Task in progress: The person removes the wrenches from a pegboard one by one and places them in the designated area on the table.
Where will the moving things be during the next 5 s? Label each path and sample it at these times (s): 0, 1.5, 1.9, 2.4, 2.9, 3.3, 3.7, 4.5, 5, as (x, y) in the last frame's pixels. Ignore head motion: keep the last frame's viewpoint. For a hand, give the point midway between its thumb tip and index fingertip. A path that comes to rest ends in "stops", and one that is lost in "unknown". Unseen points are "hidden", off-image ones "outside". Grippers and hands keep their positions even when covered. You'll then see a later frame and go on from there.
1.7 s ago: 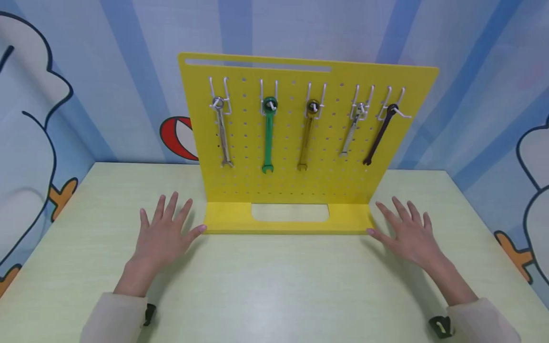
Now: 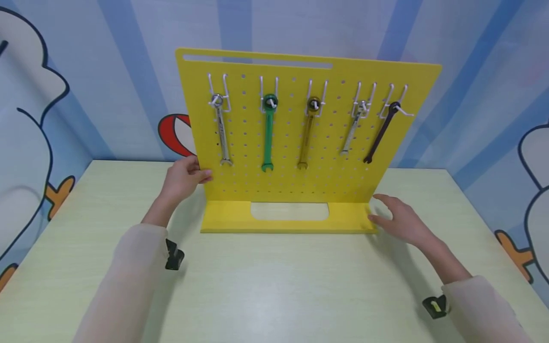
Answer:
purple wrench: (382, 133) (382, 133) (382, 133) (379, 135) (384, 139) (386, 143) (392, 148) (400, 153) (379, 177)

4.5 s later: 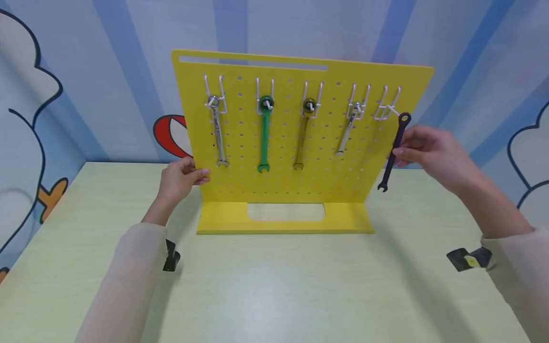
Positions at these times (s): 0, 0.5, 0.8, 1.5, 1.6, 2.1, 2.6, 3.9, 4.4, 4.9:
purple wrench: (394, 153) (374, 177) (355, 193) (318, 216) (311, 219) (283, 233) (258, 243) (221, 270) stops
right hand: (384, 151) (366, 172) (348, 186) (313, 207) (307, 210) (281, 221) (259, 229) (226, 253) (230, 248) (240, 238)

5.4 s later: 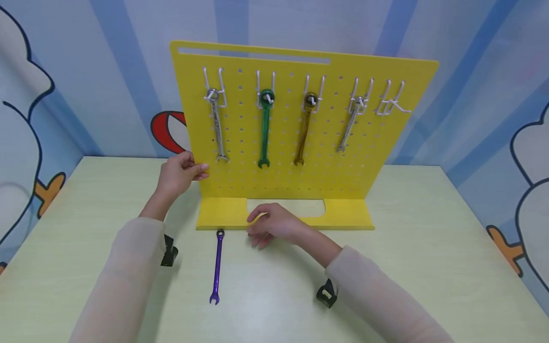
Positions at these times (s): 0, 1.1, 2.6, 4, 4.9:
small silver wrench: (349, 126) (349, 126) (349, 126) (350, 133) (353, 139)
right hand: (249, 224) (291, 198) (347, 142) (343, 134) (347, 140)

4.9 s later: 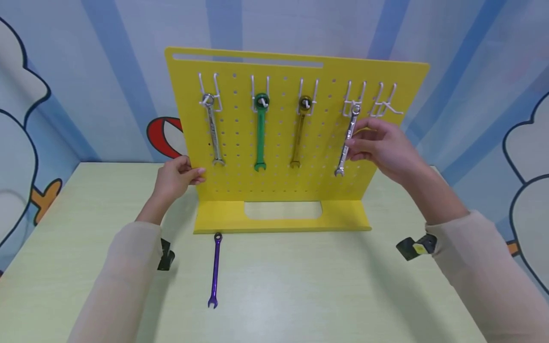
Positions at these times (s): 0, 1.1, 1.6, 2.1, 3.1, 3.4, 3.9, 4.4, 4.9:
small silver wrench: (347, 141) (340, 152) (321, 173) (300, 195) (258, 240) (247, 250) (237, 263) stops
right hand: (341, 141) (334, 152) (317, 170) (297, 190) (258, 230) (249, 240) (239, 251) stops

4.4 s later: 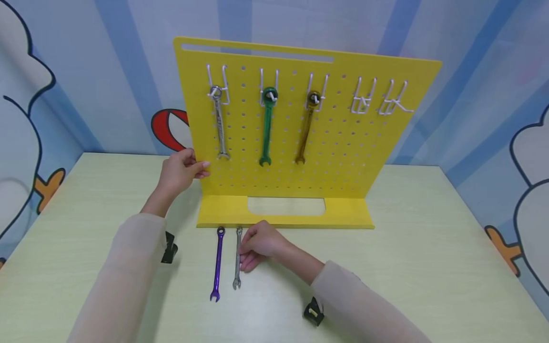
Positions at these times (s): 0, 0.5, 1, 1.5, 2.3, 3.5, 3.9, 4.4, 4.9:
right hand: (241, 246) (242, 244) (245, 243) (249, 236) (260, 220) (283, 180) (297, 166) (309, 150) (310, 135)

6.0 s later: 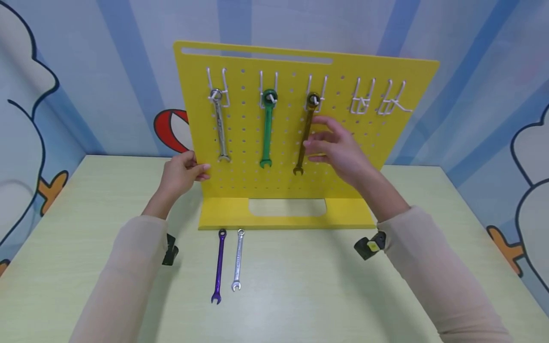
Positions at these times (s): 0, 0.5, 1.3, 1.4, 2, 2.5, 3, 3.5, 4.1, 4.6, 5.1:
gold wrench: (305, 134) (308, 139) (310, 141) (310, 142) (312, 144) (315, 147) (318, 149) (315, 161) (302, 193) (290, 213) (280, 234)
right hand: (306, 135) (307, 133) (307, 134) (307, 135) (310, 137) (311, 139) (315, 140) (312, 152) (299, 182) (289, 201) (279, 217)

